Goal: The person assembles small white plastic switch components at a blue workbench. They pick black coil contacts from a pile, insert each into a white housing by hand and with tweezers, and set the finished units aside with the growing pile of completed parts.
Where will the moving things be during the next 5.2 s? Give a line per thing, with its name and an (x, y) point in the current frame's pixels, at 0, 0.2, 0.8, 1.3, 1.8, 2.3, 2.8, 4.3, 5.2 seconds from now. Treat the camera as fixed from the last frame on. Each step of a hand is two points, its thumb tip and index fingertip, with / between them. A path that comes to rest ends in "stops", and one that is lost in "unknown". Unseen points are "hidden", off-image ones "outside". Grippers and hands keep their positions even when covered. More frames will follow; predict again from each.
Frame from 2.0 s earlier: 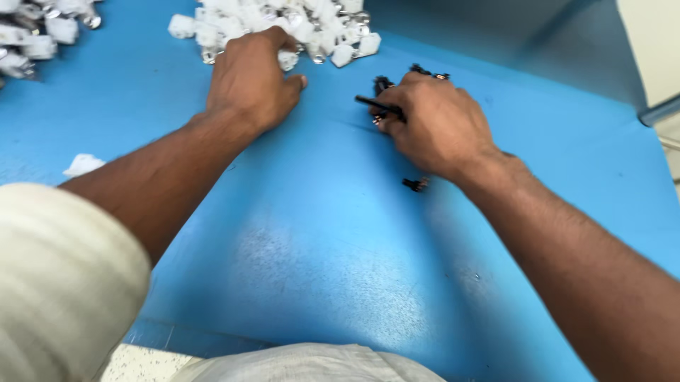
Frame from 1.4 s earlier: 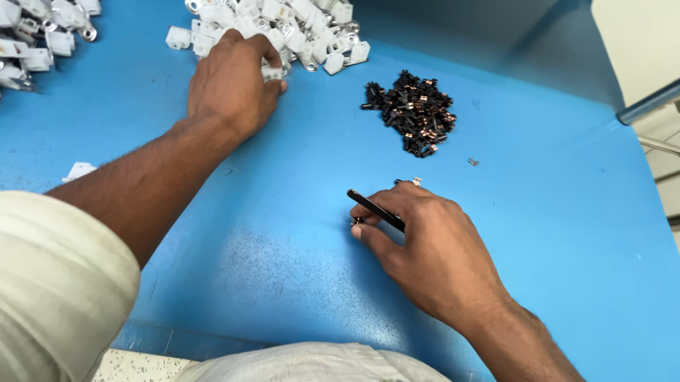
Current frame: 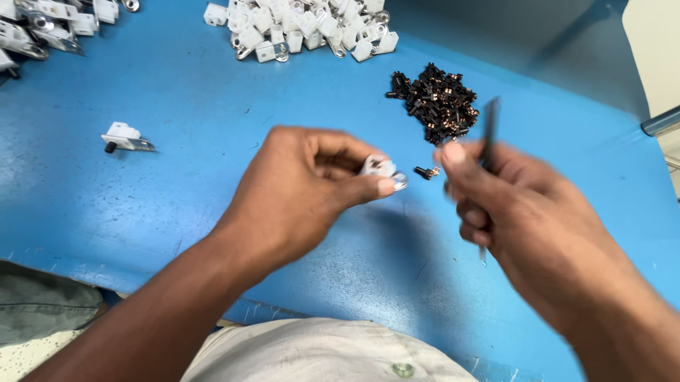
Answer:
black tweezers: (488, 159) (527, 130) (524, 67) (481, 144) (420, 188) (444, 205) (473, 181) (523, 127) (520, 163)
white switch housing with metal tab: (381, 171) (397, 167) (406, 165) (250, 179) (206, 179) stops
white switch housing with metal tab: hidden hidden hidden hidden (302, 20) (341, 131) (374, 210) (406, 194) (255, 219)
small black contact plunger: (377, 163) (394, 161) (405, 158) (284, 178) (199, 192) stops
small black contact plunger: (426, 172) (426, 172) (426, 172) (426, 172) (383, 191) (417, 216) (411, 195) hidden (247, 241)
left hand: (400, 184)/(394, 174) (410, 185)/(405, 172) (417, 188)/(402, 184) (262, 190)/(247, 189) (310, 45)/(291, 19) (341, 150)/(337, 131) (386, 229)/(381, 219) (418, 211)/(407, 205) (323, 62)/(308, 42)
right hand: (442, 166)/(429, 163) (510, 129)/(485, 141) (493, 64)/(504, 59) (456, 134)/(454, 147) (391, 211)/(392, 204) (409, 225)/(420, 218) (434, 205)/(425, 192) (455, 128)/(474, 119) (483, 174)/(496, 167)

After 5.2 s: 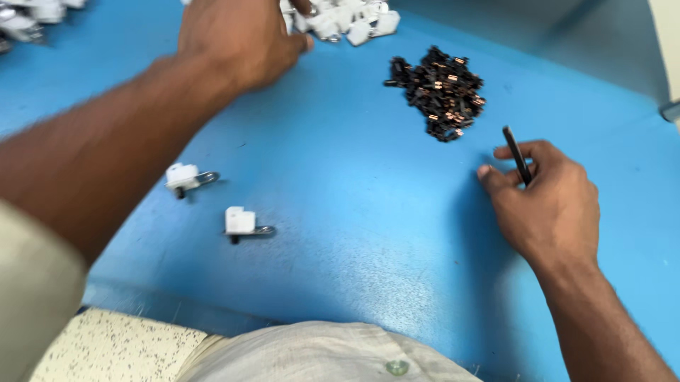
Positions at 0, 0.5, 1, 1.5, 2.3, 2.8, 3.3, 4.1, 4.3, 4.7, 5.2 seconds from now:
black tweezers: (518, 157) (449, 71) (438, 90) (418, 96) (474, 110) (446, 145) (539, 104) (544, 119) (540, 109) (541, 109) (558, 110)
white switch housing with metal tab: hidden (326, 32) (380, 224) (395, 221) (361, 172) (357, 172) (369, 174) (383, 185) stops
small black contact plunger: hidden hidden hidden hidden (400, 117) (378, 154) (384, 165) (393, 169) (396, 170) (400, 172) (401, 174)
left hand: (309, 48)/(293, 26) (324, 47)/(309, 30) (389, 249)/(367, 232) (396, 252)/(396, 217) (374, 194)/(368, 164) (382, 182)/(361, 178) (385, 201)/(372, 175) (409, 207)/(397, 177) (405, 211)/(400, 180) (412, 207)/(405, 178) (406, 207)/(400, 181)
right hand: (478, 169)/(493, 161) (428, 107)/(437, 92) (421, 121)/(434, 111) (409, 128)/(418, 113) (416, 115)/(413, 121) (380, 168)/(386, 162) (579, 46)/(523, 61) (491, 110)/(467, 116) (500, 105)/(482, 113) (502, 108)/(484, 115) (490, 115)/(482, 120)

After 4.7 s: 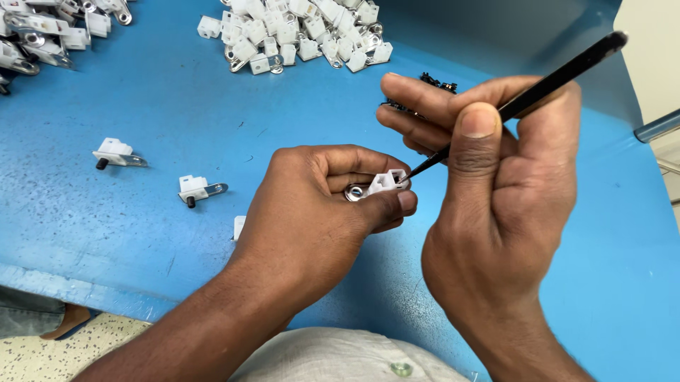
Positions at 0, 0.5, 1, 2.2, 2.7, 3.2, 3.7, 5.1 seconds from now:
black tweezers: (512, 108) (523, 106) (479, 123) (403, 178) (420, 175) (461, 134) (481, 172) (411, 95)
white switch housing with metal tab: (382, 185) (382, 184) (296, 244) (283, 241) stops
white switch housing with metal tab: hidden hidden hidden (262, 81) (275, 76) (372, 160) (380, 167) (251, 173)
small black contact plunger: (397, 176) (398, 177) hidden (284, 257) stops
small black contact plunger: hidden hidden hidden (385, 192) (386, 174) (388, 146) (374, 157) hidden
left hand: (408, 206)/(402, 182) (404, 205)/(397, 184) (326, 256)/(312, 245) (266, 97)/(248, 62) (280, 94)/(257, 58) (396, 175)/(395, 154) (391, 179)/(385, 164) (255, 187)/(250, 188)
right hand: (480, 106)/(467, 116) (470, 110)/(466, 118) (452, 134)/(452, 143) (374, 203)/(390, 190) (377, 195)/(390, 200) (403, 157)/(401, 145) (474, 135)/(443, 166) (407, 109)/(408, 113)

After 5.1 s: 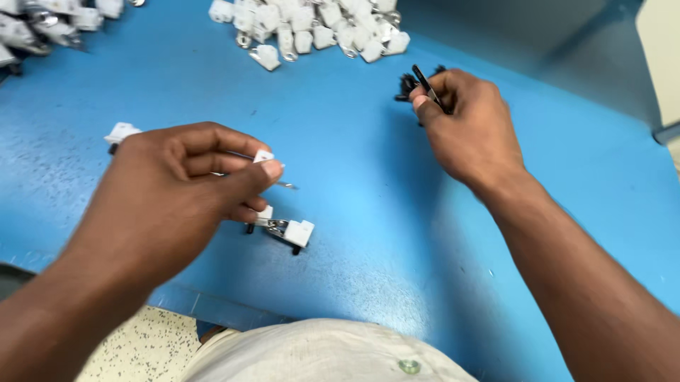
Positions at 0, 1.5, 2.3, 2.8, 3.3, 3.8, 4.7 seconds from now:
black tweezers: (428, 88) (424, 165) (490, 160) (551, 118) (564, 98) (505, 113) (388, 127)
white switch housing with metal tab: (267, 164) (226, 203) stops
white switch housing with metal tab: (266, 56) (266, 58) (382, 186) (398, 183) (410, 176) (388, 201) hidden
small black contact plunger: hidden (397, 179) (405, 171) (413, 179) (428, 171) hidden hidden
left hand: (270, 178)/(264, 179) (279, 78)/(266, 51) (421, 198)/(407, 190) (423, 203)/(406, 191) (434, 204)/(413, 192) (427, 218)/(404, 201) (350, 92)/(370, 81)
right hand: (424, 103)/(424, 107) (387, 188)/(400, 177) (422, 191)/(429, 175) (576, 105)/(543, 115) (609, 77)/(574, 75) (501, 119)/(491, 112) (370, 146)/(379, 144)

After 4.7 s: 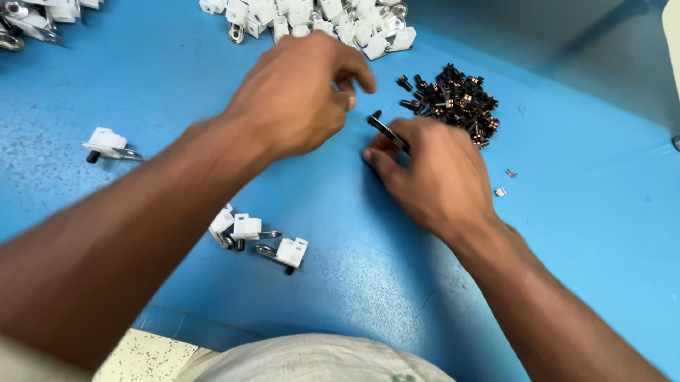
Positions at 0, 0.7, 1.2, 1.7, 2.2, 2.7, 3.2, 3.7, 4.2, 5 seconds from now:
black tweezers: (390, 135) (485, 200) (507, 207) (498, 236) (555, 272) (489, 261) (512, 234) (461, 129) (457, 224) (542, 88)
white switch housing with metal tab: hidden hidden hidden hidden hidden (230, 9) (283, 78) (339, 147) (349, 159) (344, 196)
small black contact plunger: (376, 115) (400, 148) (428, 180) (404, 265) (488, 291) (467, 254) (455, 228) (360, 127) (361, 144) (369, 170)
left hand: (350, 98)/(372, 85) (399, 161)/(397, 141) (429, 212)/(424, 152) (399, 286)/(379, 239) (500, 319)/(461, 297) (225, 34)/(203, 15) (278, 119)/(264, 71) (375, 165)/(361, 145) (369, 193)/(358, 153) (384, 222)/(367, 181)
right hand: (370, 155)/(381, 152) (434, 176)/(423, 181) (470, 164)/(444, 177) (424, 260)/(424, 265) (511, 300)/(500, 298) (474, 260)/(475, 250) (471, 231)/(471, 226) (376, 124)/(386, 120) (449, 158)/(424, 179) (570, 75)/(601, 67)

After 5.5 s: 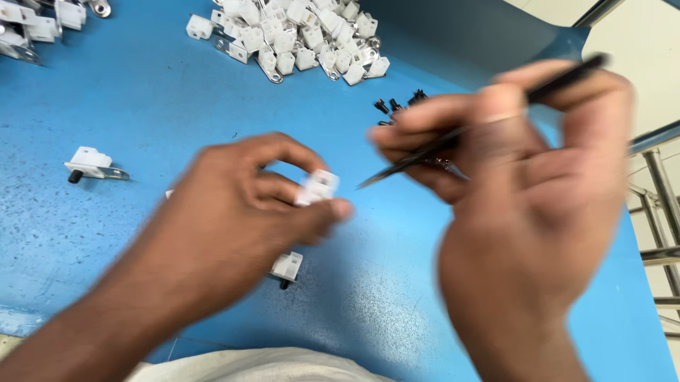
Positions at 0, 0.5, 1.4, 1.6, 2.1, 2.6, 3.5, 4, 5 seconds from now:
black tweezers: (483, 120) (354, 235) (299, 217) (387, 206) (414, 224) (407, 187) (423, 207) (398, 217) hidden
white switch housing with metal tab: (287, 266) (287, 266) (287, 266) (248, 208) hidden hidden hidden hidden hidden
white switch housing with metal tab: (318, 188) (164, 161) (154, 150) (146, 145) hidden hidden hidden hidden hidden
white switch housing with metal tab: hidden hidden hidden hidden hidden hidden (291, 186) (300, 210) (316, 199)
small black contact plunger: (246, 153) (166, 138) hidden hidden hidden hidden hidden hidden hidden
small black contact plunger: hidden hidden hidden hidden hidden hidden (359, 212) (361, 239) (323, 193)
left hand: (337, 211)/(319, 187) (176, 181)/(182, 170) (256, 265)/(271, 195) (265, 224)/(266, 185) (96, 124)/(75, 101) (225, 74)/(220, 39) (299, 197)/(287, 187) (312, 223)/(301, 213) (331, 214)/(326, 205)
right hand: (490, 106)/(497, 111) (333, 252)/(355, 260) (266, 244)/(267, 205) (355, 226)/(360, 213) (374, 229)/(375, 229) (373, 194)/(396, 205) (357, 221)/(365, 217) (355, 252)/(372, 250) (351, 204)/(364, 185)

